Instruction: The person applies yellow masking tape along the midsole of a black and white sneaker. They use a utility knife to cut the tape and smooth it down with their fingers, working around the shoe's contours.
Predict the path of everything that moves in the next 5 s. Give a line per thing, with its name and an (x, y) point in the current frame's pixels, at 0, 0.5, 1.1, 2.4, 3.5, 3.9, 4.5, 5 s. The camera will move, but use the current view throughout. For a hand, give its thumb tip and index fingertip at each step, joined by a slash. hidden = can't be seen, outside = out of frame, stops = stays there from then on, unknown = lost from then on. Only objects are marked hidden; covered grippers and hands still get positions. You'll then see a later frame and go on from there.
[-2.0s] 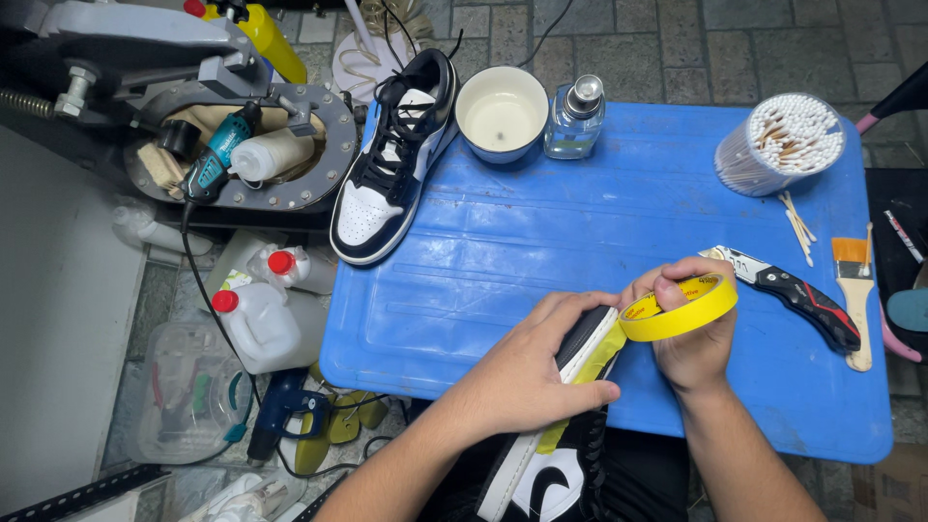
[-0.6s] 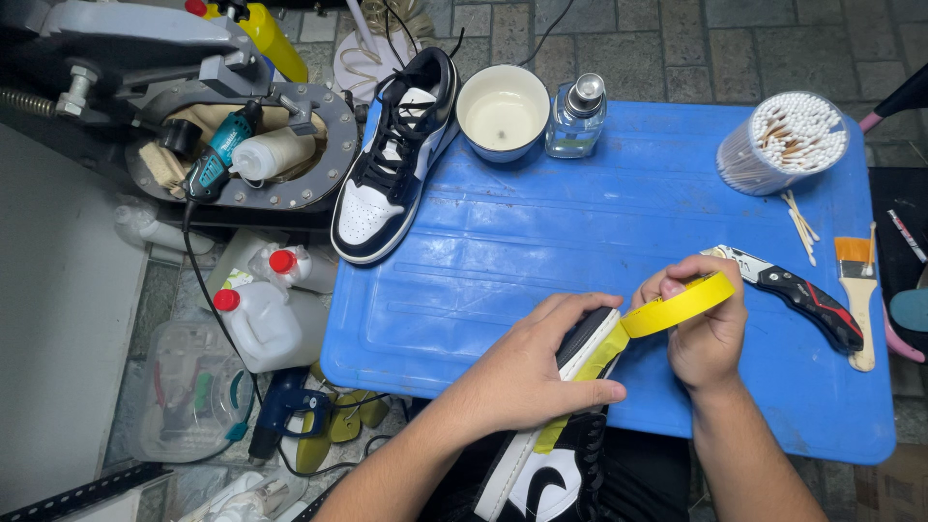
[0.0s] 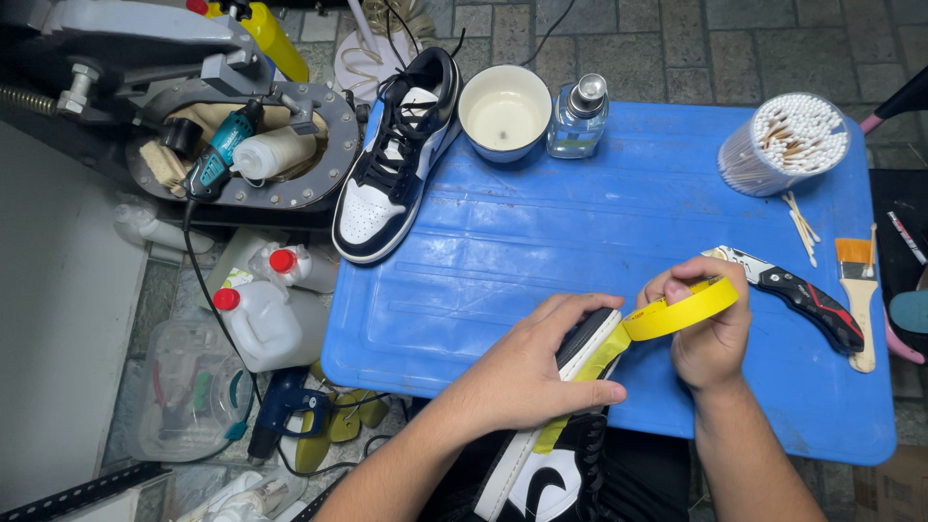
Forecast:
black and white sneaker: (554, 428) (552, 428) (549, 427) (515, 404) (589, 271) (633, 262) (650, 200) (640, 187)
yellow masking tape roll: (680, 309) (685, 316) (678, 310) (592, 263) (705, 416) (761, 439) (716, 322) (712, 294)
left hand: (624, 401)/(611, 301) (624, 402)/(614, 300) (620, 381)/(610, 297) (532, 273)/(552, 276) (620, 409)/(617, 358) (680, 402)/(702, 355) (654, 321)/(666, 234) (643, 310)/(660, 213)
right hand: (671, 286)/(683, 274) (682, 290)/(699, 279) (674, 286)/(689, 278) (607, 281)/(619, 220) (657, 356)/(643, 322) (740, 393)/(714, 359) (690, 262)/(690, 247) (696, 233)/(695, 225)

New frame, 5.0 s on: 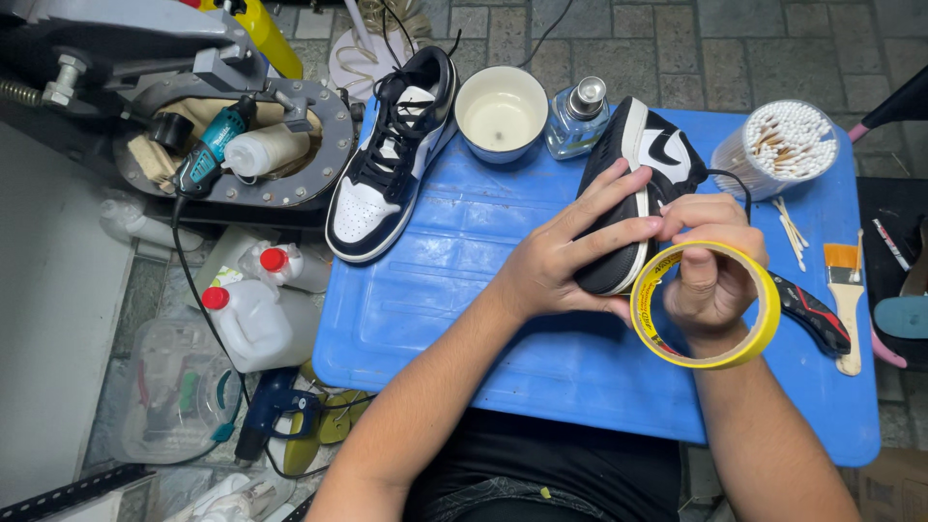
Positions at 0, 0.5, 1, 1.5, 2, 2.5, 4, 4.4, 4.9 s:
black and white sneaker: (635, 196) (635, 194) (632, 198) (629, 206) (624, 207) (621, 214) (619, 230) stops
yellow masking tape roll: (705, 304) (704, 302) (695, 304) (668, 318) (652, 316) (658, 310) (600, 367) (622, 334) (624, 328)
left hand: (636, 319)/(655, 222) (635, 320)/(652, 226) (629, 306)/(643, 241) (606, 327)/(617, 269) (594, 332)/(600, 285) (591, 335)/(597, 294) (587, 320)/(566, 258) (594, 332)/(575, 263) (596, 335)/(576, 265)
right hand: (690, 243)/(689, 235) (694, 241)/(697, 232) (689, 248)/(695, 235) (661, 259)/(665, 250) (639, 259)/(649, 249) (648, 252)/(656, 240) (594, 319)/(604, 297) (621, 283)/(628, 267) (626, 276)/(632, 262)

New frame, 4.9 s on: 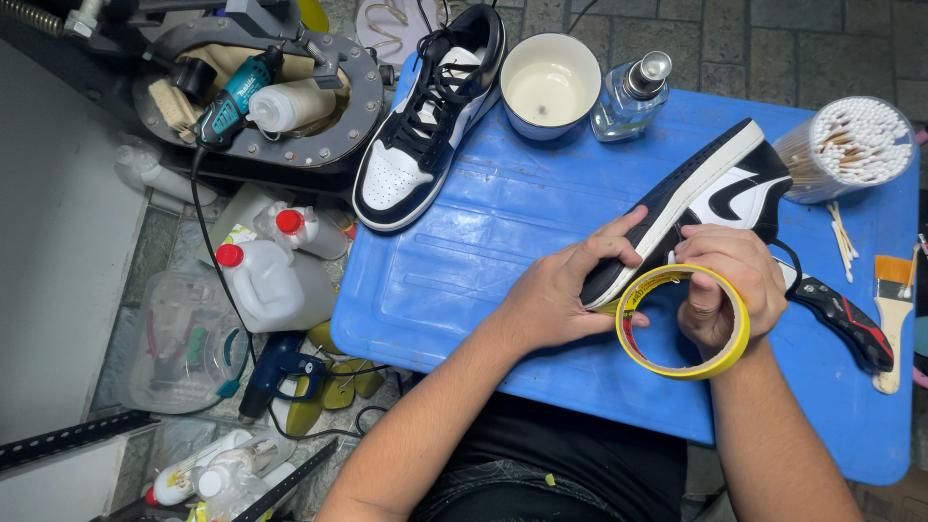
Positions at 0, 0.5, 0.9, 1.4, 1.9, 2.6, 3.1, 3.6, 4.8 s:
yellow masking tape roll: (683, 322) (684, 318) (687, 310) (687, 295) (663, 316) (693, 293) (695, 280) (699, 292) (697, 283)
left hand: (645, 327)/(632, 252) (642, 331)/(630, 254) (625, 319)/(630, 259) (601, 313)/(620, 251) (608, 296)/(614, 238) (601, 300)/(617, 240) (611, 299)/(621, 241) (620, 309)/(625, 245) (623, 299)/(630, 224)
right hand: (694, 267)/(697, 254) (696, 261)/(697, 253) (702, 252)/(704, 250) (701, 243)/(709, 241) (689, 266)/(687, 248) (720, 245)/(723, 235) (724, 237)/(729, 227) (730, 241)/(737, 235) (730, 240)/(743, 233)

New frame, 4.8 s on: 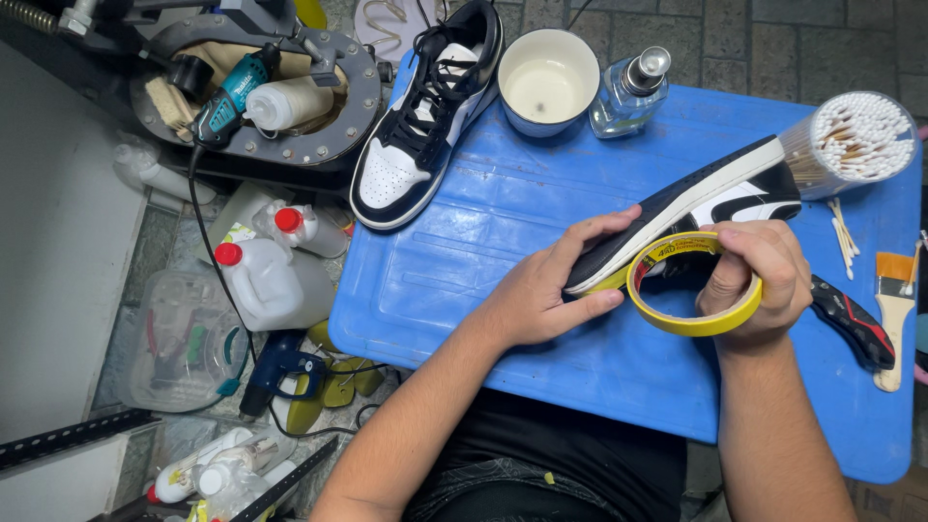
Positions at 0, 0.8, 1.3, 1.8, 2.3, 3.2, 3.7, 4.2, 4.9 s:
yellow masking tape roll: (693, 283) (672, 278) (691, 278) (692, 299) (689, 275) (683, 279) (685, 267) (707, 256) (704, 249)
left hand: (619, 299)/(626, 224) (598, 287)/(619, 212) (598, 283)/(619, 210) (600, 278)/(617, 210) (599, 277)/(617, 212) (600, 271)/(614, 217) (586, 250)/(613, 200) (581, 260)/(608, 211) (614, 494)/(613, 468)
right hand: (725, 240)/(738, 233) (674, 244)/(700, 235) (700, 235)/(726, 235) (713, 254)/(738, 270) (707, 235)/(729, 245) (691, 238)/(733, 226) (699, 232)/(712, 229) (724, 227)/(744, 211) (700, 233)/(712, 223)

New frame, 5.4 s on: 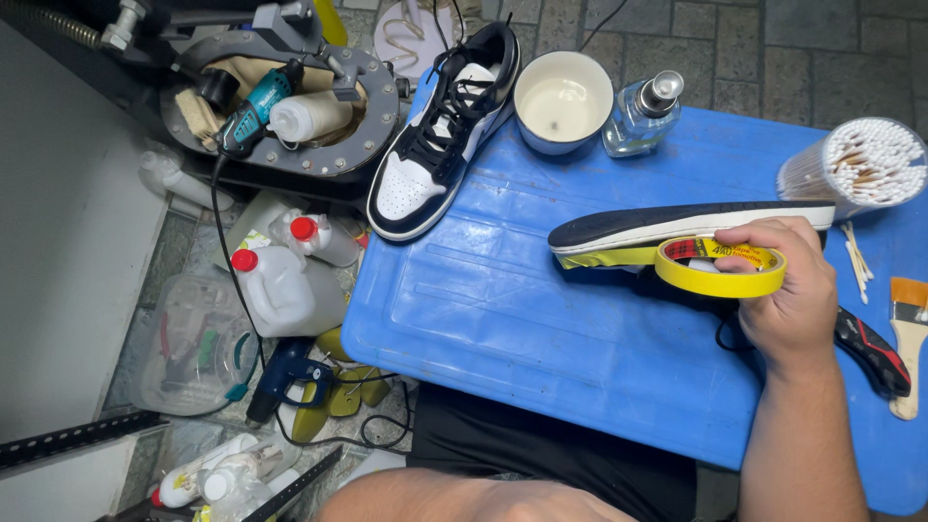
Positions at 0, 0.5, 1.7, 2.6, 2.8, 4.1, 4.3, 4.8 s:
right hand: (713, 254)/(728, 244) (704, 265)/(732, 246) (755, 253)/(765, 243) (752, 244)/(761, 241) (751, 244)/(765, 242) (743, 250)/(753, 236) (737, 250)/(749, 239) (706, 251)/(749, 220)

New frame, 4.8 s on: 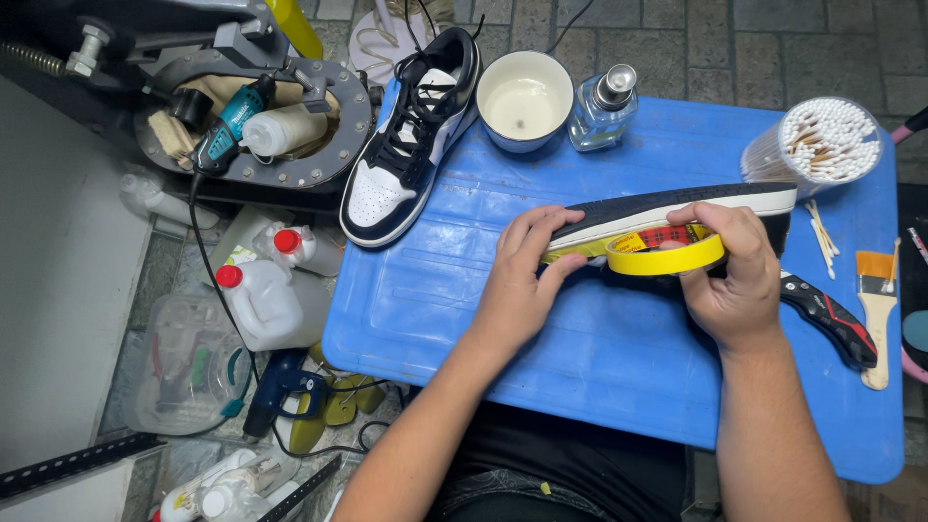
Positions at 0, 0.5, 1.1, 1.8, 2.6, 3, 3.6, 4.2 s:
black and white sneaker: (661, 232) (662, 231) (661, 229) (679, 230) (652, 255) (649, 253) (653, 260) (632, 254)
yellow masking tape roll: (666, 248) (676, 246) (686, 235) (693, 248) (692, 270) (712, 266) (714, 278) (703, 278)
left hand: (583, 259)/(576, 213) (557, 283)/(571, 215) (525, 263)/(557, 213) (622, 278)/(622, 208) (569, 297)/(573, 223) (564, 271)/(575, 213) (557, 244)/(576, 218) (562, 248)/(558, 214)
right hand: (667, 240)/(702, 207) (676, 244)/(718, 193) (682, 240)/(725, 185) (698, 231)/(743, 198) (717, 252)/(737, 239) (742, 247)/(755, 230) (728, 270)/(739, 257) (724, 294)/(730, 267)

